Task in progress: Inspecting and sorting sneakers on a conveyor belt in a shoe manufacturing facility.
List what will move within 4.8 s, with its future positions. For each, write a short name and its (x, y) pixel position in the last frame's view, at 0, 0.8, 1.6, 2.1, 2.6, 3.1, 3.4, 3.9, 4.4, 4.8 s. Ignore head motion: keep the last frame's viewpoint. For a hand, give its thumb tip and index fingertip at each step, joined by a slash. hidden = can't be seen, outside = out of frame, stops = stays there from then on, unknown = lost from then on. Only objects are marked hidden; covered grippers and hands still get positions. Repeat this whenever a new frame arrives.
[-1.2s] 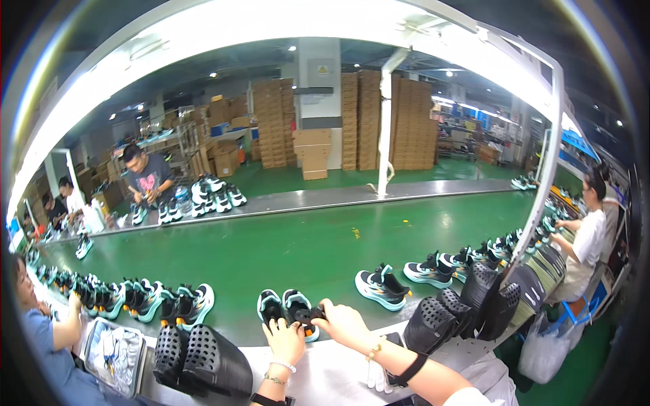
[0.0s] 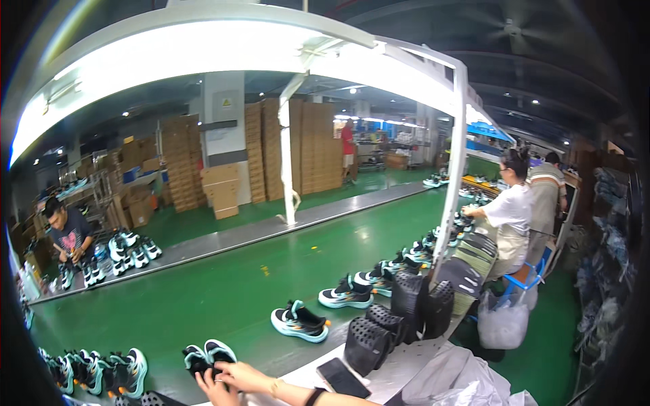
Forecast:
black and turquoise sneaker: (300, 323) (294, 323) (309, 315) (280, 343) (259, 351) (251, 335) (250, 347) (263, 345) (268, 351) (269, 346)
black and turquoise sneaker: (345, 294) (345, 294) (338, 307) (296, 335) stops
black and turquoise sneaker: (221, 358) (191, 363) stops
black perforated insole: (408, 301) (408, 301) (408, 301) (408, 301) (406, 299) (399, 296) (402, 262) (287, 342) hidden hidden
left hand: (234, 385)/(224, 377) (315, 321)/(297, 302) (347, 323)/(327, 315) (294, 342)/(286, 339) (270, 348)/(268, 347) (300, 313)/(301, 312) (310, 321)/(310, 320) (273, 365)/(274, 354) (283, 380)/(276, 366) (284, 370)/(273, 362)
right hand: (226, 379)/(220, 372) (390, 368)/(385, 372) (385, 374)/(380, 376) (389, 369)/(384, 373) (416, 280)/(420, 282) (400, 286)/(414, 280) (401, 266)/(418, 260) (289, 341)/(313, 335) (271, 352)/(276, 353) (262, 347)/(267, 346)

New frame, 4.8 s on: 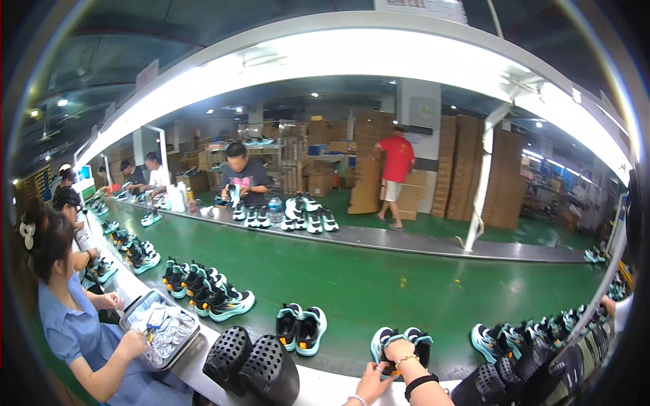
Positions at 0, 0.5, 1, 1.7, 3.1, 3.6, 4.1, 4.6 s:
black and turquoise sneaker: (386, 350) (362, 347) stops
black and turquoise sneaker: (418, 348) (404, 352) (392, 352) (400, 352) (385, 351) (378, 351) (375, 343) (375, 343)
black perforated insole: (480, 385) (480, 385) (480, 385) (477, 385) (387, 349) hidden hidden hidden
left hand: (386, 376)/(383, 365) (397, 369)/(402, 357) (397, 377)/(388, 364) (415, 373)/(409, 367) (388, 381)/(386, 365) (378, 372)/(376, 361) (384, 374)/(387, 372) (372, 371)/(379, 373)
right hand: (382, 348)/(386, 349) (522, 368)/(530, 358) (534, 367)/(547, 364) (476, 400)/(487, 379) (385, 356)/(392, 354) (375, 352)/(378, 348) outside outside

